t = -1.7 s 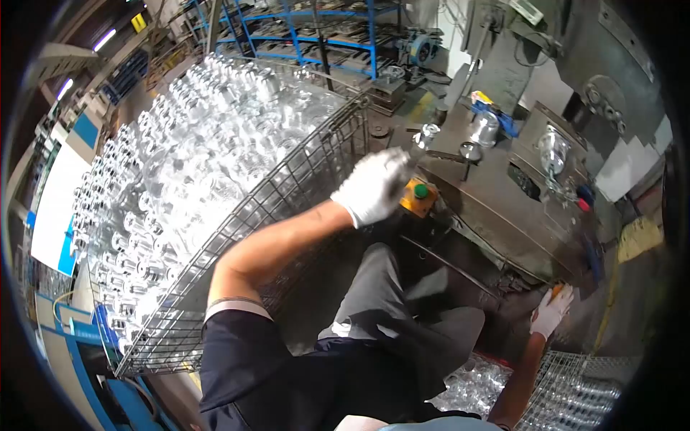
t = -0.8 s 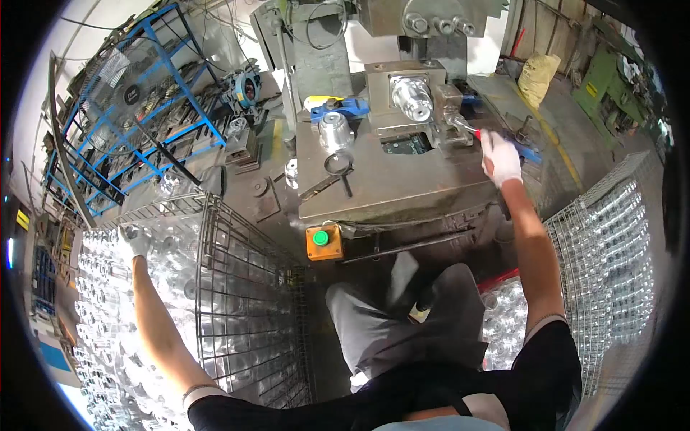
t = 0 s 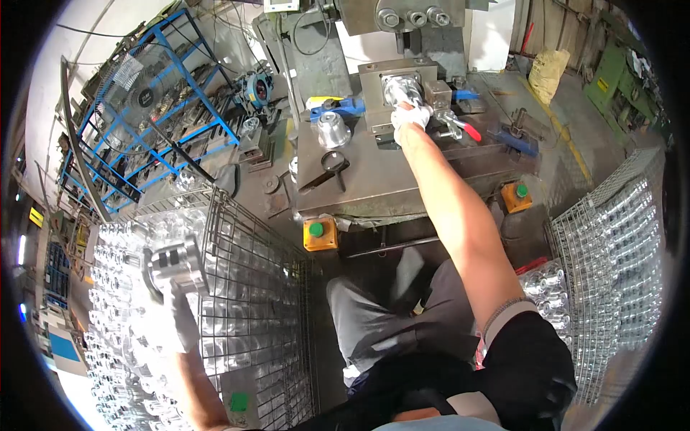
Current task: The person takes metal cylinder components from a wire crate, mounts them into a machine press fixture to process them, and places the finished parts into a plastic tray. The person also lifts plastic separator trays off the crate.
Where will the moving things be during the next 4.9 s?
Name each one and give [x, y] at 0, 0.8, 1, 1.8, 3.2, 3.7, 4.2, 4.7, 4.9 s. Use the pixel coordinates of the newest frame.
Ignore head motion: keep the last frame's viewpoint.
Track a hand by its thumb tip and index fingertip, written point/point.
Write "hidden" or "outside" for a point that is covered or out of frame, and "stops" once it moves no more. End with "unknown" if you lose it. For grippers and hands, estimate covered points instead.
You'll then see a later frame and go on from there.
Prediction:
shiny metal cylinder: [402, 93] [458, 209] [516, 270] [547, 345] hidden hidden hidden hidden hidden
shiny metal cylinder: [177, 268] [393, 277] [433, 291] [476, 272] [404, 100] stops
red-handled toggle clamp: [469, 130] [469, 130] [469, 130] [469, 130] [469, 130] [469, 130] [462, 118] stops
left hand: [168, 279]/[146, 250] [381, 299]/[373, 264] [412, 288]/[424, 279] [464, 279]/[464, 259] [400, 98]/[404, 107] [395, 91]/[405, 102] [394, 91]/[405, 103] [343, 237]/[320, 214] [341, 251]/[317, 226]
right hand: [409, 99]/[410, 103] [443, 212]/[458, 201] [503, 276]/[516, 267] [544, 347]/[546, 344] [473, 250]/[478, 235] [469, 238]/[473, 222] [460, 96]/[462, 94] [502, 189]/[510, 175] [506, 196]/[518, 179]

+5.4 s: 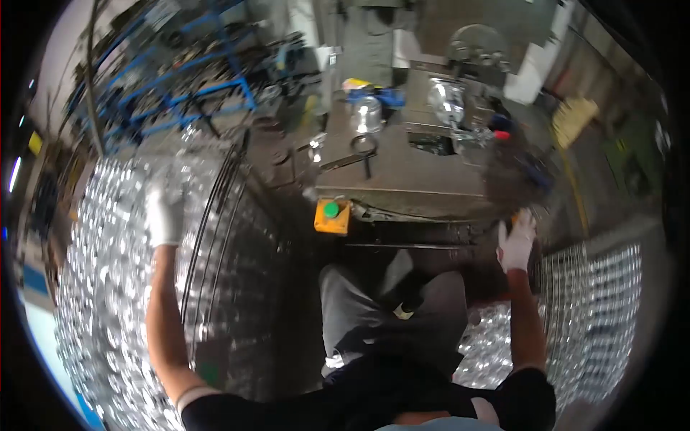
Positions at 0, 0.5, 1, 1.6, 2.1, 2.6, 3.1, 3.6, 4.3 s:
shiny metal cylinder: [446, 102] [446, 102] [446, 102] [441, 164] [517, 316] [514, 399] [520, 388] hidden hidden
shiny metal cylinder: hidden [118, 198] [105, 197] [137, 177] [392, 262] [464, 322] [464, 275] [455, 219] [452, 105]
red-handled toggle clamp: [499, 135] [498, 139] [503, 150] stops
left hand: [183, 189]/[168, 172] [128, 195]/[110, 193] [113, 192]/[98, 194] [131, 179]/[114, 163] [377, 251]/[386, 234] [458, 316]/[463, 312] [463, 290]/[451, 258] [450, 225]/[454, 204] [453, 101]/[449, 109]
right hand: [504, 224]/[523, 209] [500, 146]/[501, 129] [439, 121]/[450, 121] [425, 173]/[454, 161] [505, 324]/[523, 313] [508, 402]/[520, 401] [513, 385]/[524, 382] [470, 227]/[485, 198] [494, 222]/[499, 204]

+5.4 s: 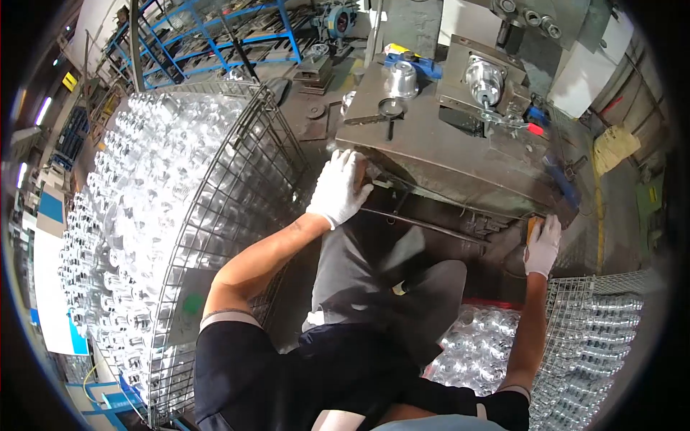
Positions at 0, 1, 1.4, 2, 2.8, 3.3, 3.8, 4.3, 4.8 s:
shiny metal cylinder: [485, 82] [485, 82] [485, 82] [485, 79] [501, 338] [518, 347] [488, 323] hidden hidden
shiny metal cylinder: hidden hidden [153, 104] [149, 93] [400, 220] [426, 317] [449, 208] [484, 87] [482, 83]
red-handled toggle clamp: [534, 128] [534, 128] [533, 135] [530, 146] stops
left hand: [370, 185]/[356, 153] [175, 114]/[164, 106] [165, 105]/[147, 101] [156, 86]/[144, 84] [378, 232]/[382, 193] [422, 302]/[427, 296] [434, 205]/[448, 187] [479, 82]/[481, 92] [485, 78]/[481, 91]
right hand: [538, 224]/[549, 215] [519, 189]/[530, 173] [531, 142]/[537, 131] [489, 86]/[488, 87] [495, 338]/[506, 343] [510, 345]/[525, 345] [479, 322]/[495, 314] [490, 286]/[505, 276] [491, 238]/[503, 224]

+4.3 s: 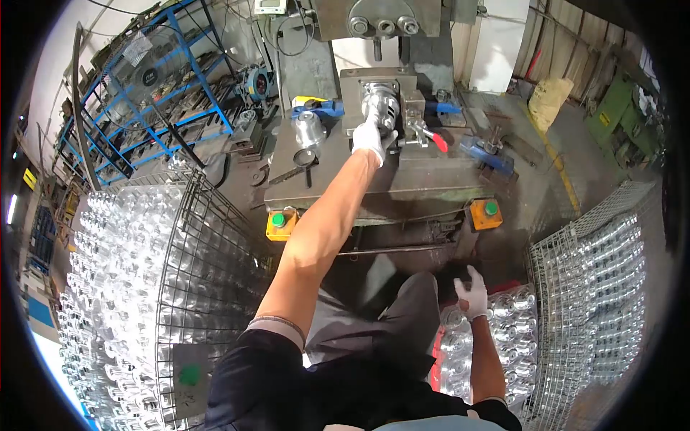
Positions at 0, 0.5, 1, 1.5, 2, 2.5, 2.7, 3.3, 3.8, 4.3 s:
red-handled toggle clamp: [439, 141] [439, 141] [439, 141] [444, 133] [437, 122] stops
empty clear plastic tray: [138, 242] [138, 242] [138, 242] [138, 242] [138, 242] [138, 242] [138, 242] [138, 277] [134, 285] outside
left hand: [374, 104]/[381, 113] [378, 99]/[382, 112] [366, 101]/[383, 104] [366, 98]/[386, 109] [317, 202]/[299, 181] [299, 242]/[284, 215] [273, 246]/[259, 221] [128, 339]/[131, 347] [87, 352]/[85, 346] unknown
right hand: [458, 282]/[471, 267] [434, 239]/[443, 222] [435, 249]/[443, 235] [443, 122]/[447, 102] [467, 201]/[476, 184] [472, 220]/[486, 204] [469, 221]/[485, 203] [383, 249]/[385, 229] [283, 267]/[276, 246] [143, 355]/[136, 335]

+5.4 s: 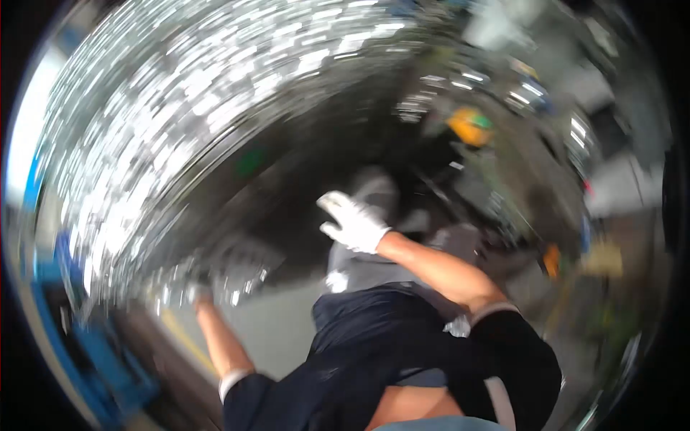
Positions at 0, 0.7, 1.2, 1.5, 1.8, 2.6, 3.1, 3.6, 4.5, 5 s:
shiny metal cylinder: [579, 138] [579, 138] [579, 138] [576, 140] [561, 172] [497, 388] [454, 352] hidden hidden hidden
red-handled toggle clamp: [588, 187] [586, 188] [587, 202] [587, 202] [587, 202] [587, 202] [587, 202] [587, 202] [587, 202] hidden
empty clear plastic tray: [210, 275] [225, 277] [226, 272] [226, 272] [226, 272] [226, 272] [226, 272] [226, 272] [226, 272] hidden
left hand: [191, 270]/[195, 264] [215, 249]/[222, 253] [325, 198]/[328, 204] [302, 222]/[308, 228] [338, 194]/[341, 199] [390, 176]/[388, 181] [474, 178]/[468, 173] [439, 138]/[426, 127] [172, 179]/[164, 170] [170, 165]/[168, 164]
right hand: [327, 229]/[323, 200] [582, 189]/[588, 181] [563, 148]/[569, 162] [568, 136]/[568, 141] [556, 166]/[563, 177] [494, 383]/[495, 392] [453, 348]/[457, 349] [456, 336]/[461, 337] [394, 87]/[401, 56] [340, 34]/[341, 30]

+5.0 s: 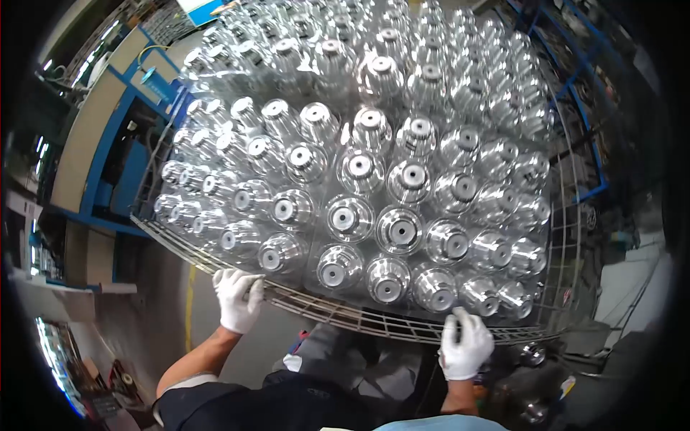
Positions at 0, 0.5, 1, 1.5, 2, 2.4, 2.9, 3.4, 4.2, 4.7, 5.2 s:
clear tray of metal cylinders: [282, 52] [282, 52] [270, 37] [270, 31] [278, 28] [277, 35] [297, 52] [434, 189] [461, 190] [456, 198] [546, 229]
left hand: [260, 283]/[258, 281] [144, 191]/[148, 187] [189, 37]/[189, 44] [216, 30]/[212, 42] [216, 30]/[219, 32] [202, 31]/[208, 30] [188, 50]/[192, 49] [281, 140]/[270, 130] [335, 162]/[325, 154] [327, 181]/[325, 171] [363, 138]/[349, 124]
right hand: [452, 318]/[459, 313] [467, 171]/[472, 160] [390, 42]/[389, 34] [371, 22]/[368, 27] [359, 19]/[361, 21] [366, 6]/[369, 11] [441, 39]/[443, 32] [569, 220]/[569, 197] [555, 213]/[554, 202] [553, 214]/[552, 210] [521, 374]/[525, 368]

